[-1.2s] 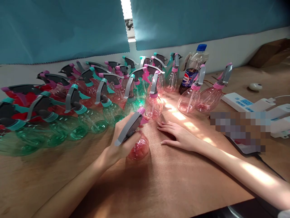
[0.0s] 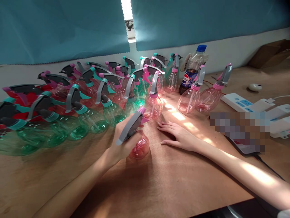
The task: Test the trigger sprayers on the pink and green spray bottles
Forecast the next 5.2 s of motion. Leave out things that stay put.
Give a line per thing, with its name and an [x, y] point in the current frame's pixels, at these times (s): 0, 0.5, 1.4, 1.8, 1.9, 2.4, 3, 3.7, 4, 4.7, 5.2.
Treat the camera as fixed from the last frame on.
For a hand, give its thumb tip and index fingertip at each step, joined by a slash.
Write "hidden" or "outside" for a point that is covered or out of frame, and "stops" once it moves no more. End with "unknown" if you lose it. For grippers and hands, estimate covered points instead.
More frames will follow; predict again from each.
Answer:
pink spray bottle with gray handle: [138, 139] [138, 140] [138, 139] [138, 138] [138, 139] [138, 139] [138, 140] [139, 140] [141, 139] [172, 132] [186, 114]
left hand: [142, 131]/[140, 131] [142, 131]/[141, 129] [142, 131]/[147, 120] [143, 132]/[148, 120] [144, 132]/[148, 119] [145, 132]/[149, 113] [140, 131]/[142, 126] [141, 131]/[147, 118] [143, 129]/[148, 114] [180, 120]/[176, 110] [195, 113]/[179, 90]
right hand: [163, 144]/[156, 129] [162, 144]/[156, 129] [162, 144]/[156, 129] [162, 144]/[156, 129] [162, 144]/[157, 129] [162, 144]/[157, 129] [162, 144]/[157, 129] [162, 144]/[157, 129] [162, 145]/[156, 130] [173, 151]/[172, 119] [180, 123]/[182, 111]

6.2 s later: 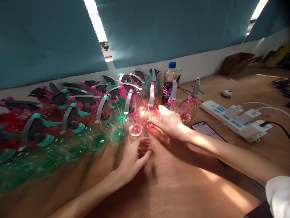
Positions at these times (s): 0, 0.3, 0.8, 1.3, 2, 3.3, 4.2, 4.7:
pink spray bottle with gray handle: [172, 105] [172, 105] [170, 108] [171, 112] [163, 149] [111, 175] [112, 173] [111, 178]
left hand: [151, 151]/[150, 143] [156, 145]/[154, 138] [168, 143]/[168, 136] [169, 146]/[169, 143] [174, 153]/[163, 127] [110, 168]/[115, 163] [113, 166]/[114, 162] [112, 166]/[115, 162]
right hand: [150, 120]/[154, 110] [161, 121]/[164, 108] [166, 108]/[174, 96] [168, 110]/[173, 105] [153, 163]/[160, 144] [145, 176]/[137, 152] [145, 175]/[139, 151] [146, 174]/[139, 151]

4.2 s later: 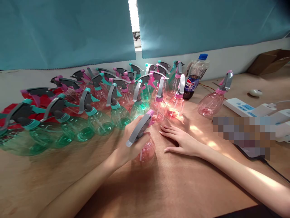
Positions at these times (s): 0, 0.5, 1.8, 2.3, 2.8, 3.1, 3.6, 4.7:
left hand: [148, 133]/[149, 131] [148, 134]/[150, 130] [148, 133]/[153, 124] [147, 133]/[151, 123] unknown

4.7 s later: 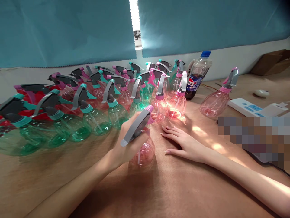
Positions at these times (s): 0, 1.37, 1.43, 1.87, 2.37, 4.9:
left hand: [148, 134]/[152, 125] [147, 131]/[144, 132] [148, 132]/[145, 132] [152, 132]/[154, 114] [150, 132]/[151, 124] unknown

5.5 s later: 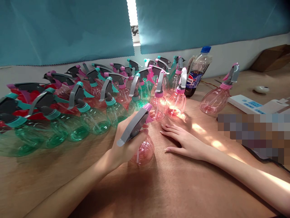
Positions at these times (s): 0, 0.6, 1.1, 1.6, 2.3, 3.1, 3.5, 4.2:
pink spray bottle with gray handle: [141, 143] [141, 143] [141, 143] [141, 144] [141, 145] [174, 144] [189, 144] [208, 110]
right hand: [166, 152]/[159, 133] [166, 152]/[160, 133] [166, 152]/[159, 133] [166, 152]/[160, 132] [166, 152]/[160, 133] [167, 158]/[160, 134] [188, 168]/[184, 127] [202, 118]/[204, 105]

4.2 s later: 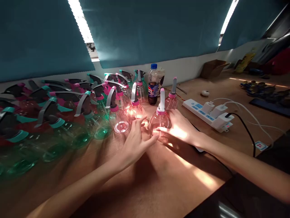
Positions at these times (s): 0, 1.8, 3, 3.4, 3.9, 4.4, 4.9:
pink spray bottle with gray handle: [160, 121] [154, 107] stops
pink spray bottle with gray handle: [171, 102] [170, 102] [119, 159] [92, 170] [80, 175] stops
left hand: [157, 135]/[148, 118] [156, 135]/[156, 131] [128, 151]/[119, 131] [98, 154]/[101, 137] [85, 156]/[93, 144] [90, 155]/[95, 137] [89, 154]/[95, 134]
right hand: [157, 128]/[158, 116] [163, 112]/[167, 99] [114, 182]/[114, 147] [89, 198]/[96, 154] [120, 175]/[116, 151] [123, 166]/[119, 149] [123, 165]/[119, 149]

